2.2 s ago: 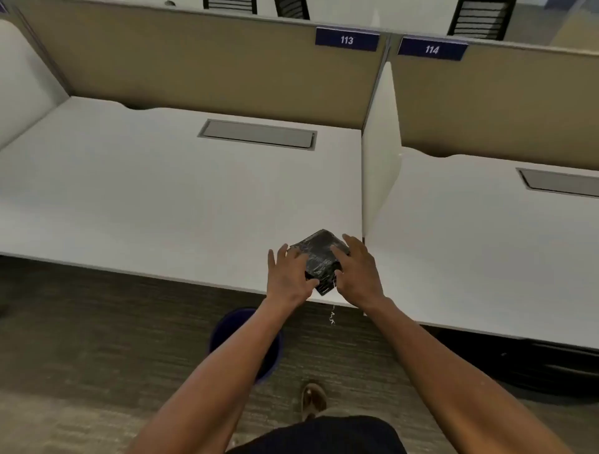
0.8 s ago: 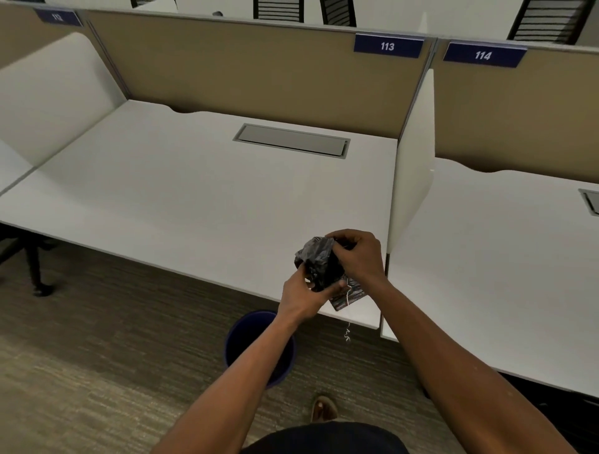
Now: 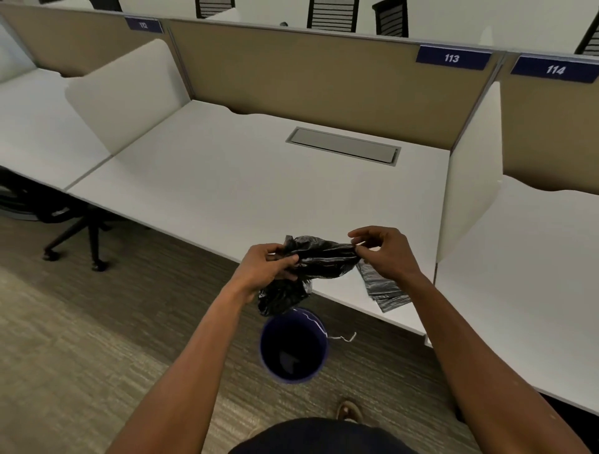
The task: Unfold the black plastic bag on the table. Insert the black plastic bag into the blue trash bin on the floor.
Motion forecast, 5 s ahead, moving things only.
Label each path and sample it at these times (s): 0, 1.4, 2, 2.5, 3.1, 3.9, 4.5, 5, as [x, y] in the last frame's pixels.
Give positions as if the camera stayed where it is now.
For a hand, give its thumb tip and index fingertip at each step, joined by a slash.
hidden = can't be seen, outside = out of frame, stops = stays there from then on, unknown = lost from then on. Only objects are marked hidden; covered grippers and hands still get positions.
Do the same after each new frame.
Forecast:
black plastic bag: [309, 264] [287, 299] [260, 339] [239, 326] [219, 324] [242, 343] [249, 403] [251, 397]
left hand: [296, 259]/[294, 252] [247, 296]/[244, 283] [266, 305]/[261, 310] [195, 294]/[200, 297] [167, 254]/[168, 244] [198, 342]/[195, 360] [206, 381]/[200, 407] [184, 336]/[186, 341]
right hand: [358, 249]/[349, 238] [345, 270]/[339, 269] [283, 280]/[272, 287] [318, 273]/[322, 273] [294, 254]/[298, 232] [312, 381]/[312, 352] [318, 423]/[311, 393] [334, 387]/[315, 377]

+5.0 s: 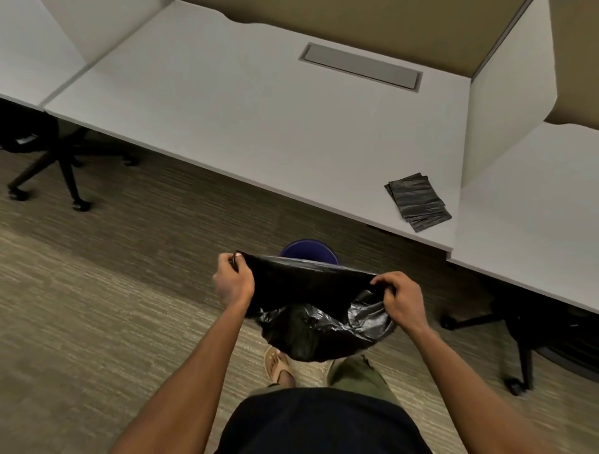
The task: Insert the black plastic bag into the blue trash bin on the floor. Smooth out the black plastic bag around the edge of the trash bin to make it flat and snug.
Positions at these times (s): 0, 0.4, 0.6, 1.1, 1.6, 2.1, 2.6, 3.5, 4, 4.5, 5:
black plastic bag: [314, 304] [325, 295] [331, 286] [327, 275] [318, 267] [309, 264] [307, 268] [307, 266] [307, 268] [306, 266] [307, 275]
left hand: [238, 255]/[238, 260] [269, 265]/[274, 262] [285, 260]/[290, 254] [286, 251]/[278, 242] [282, 247]/[277, 236] [283, 254]/[276, 236] [287, 259]/[282, 243] [280, 253]/[279, 245] [276, 255]/[275, 251] [278, 266]/[275, 265] [272, 287]/[270, 287]
right hand: [389, 291]/[372, 284] [387, 265]/[382, 243] [386, 260]/[390, 237] [365, 272]/[368, 241] [346, 261]/[347, 241] [336, 260]/[336, 239] [333, 261]/[331, 244] [333, 257]/[330, 240] [332, 255]/[328, 243] [338, 261]/[341, 251] [339, 289]/[338, 267]

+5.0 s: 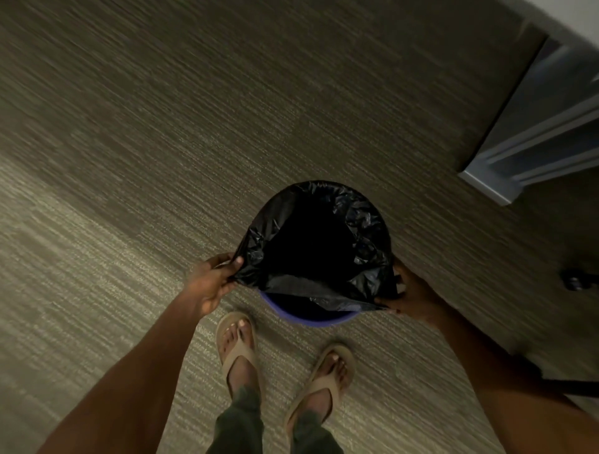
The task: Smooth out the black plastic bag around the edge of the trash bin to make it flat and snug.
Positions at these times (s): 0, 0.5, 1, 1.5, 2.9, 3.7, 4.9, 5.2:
left hand: [240, 261]/[238, 256] [238, 254]/[243, 258] [255, 293]/[250, 288] [255, 274]/[255, 286] [239, 301]/[237, 291] [229, 236]/[235, 242] [252, 279]/[243, 275] [275, 297]/[265, 290]
right hand: [375, 302]/[383, 253] [381, 289]/[394, 282] [361, 314]/[371, 293] [351, 306]/[370, 285] [363, 316]/[361, 309] [385, 253]/[398, 255] [385, 270]/[390, 273] [381, 284]/[377, 279]

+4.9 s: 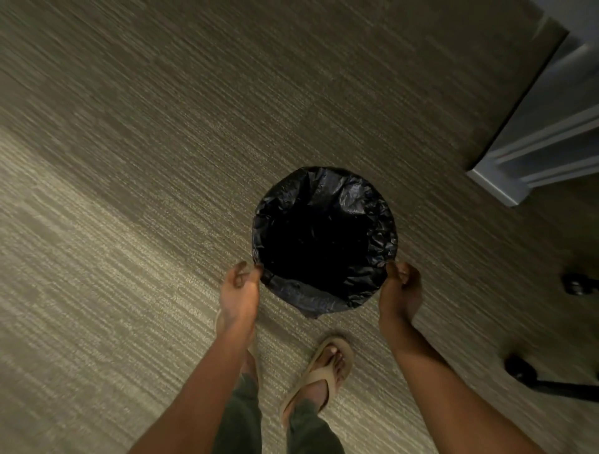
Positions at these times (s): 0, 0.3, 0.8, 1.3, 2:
black plastic bag: [325, 240] [325, 241] [318, 232] [252, 139] [246, 104]
blue round trash bin: [325, 240] [325, 241] [318, 232] [252, 137] [247, 105]
left hand: [257, 267]/[248, 263] [279, 286]/[269, 279] [266, 270]/[260, 261] [199, 188]/[200, 184] [195, 143]/[198, 142]
right hand: [390, 265]/[395, 268] [386, 278]/[382, 273] [366, 275]/[365, 262] [306, 174]/[306, 167] [294, 135]/[290, 129]

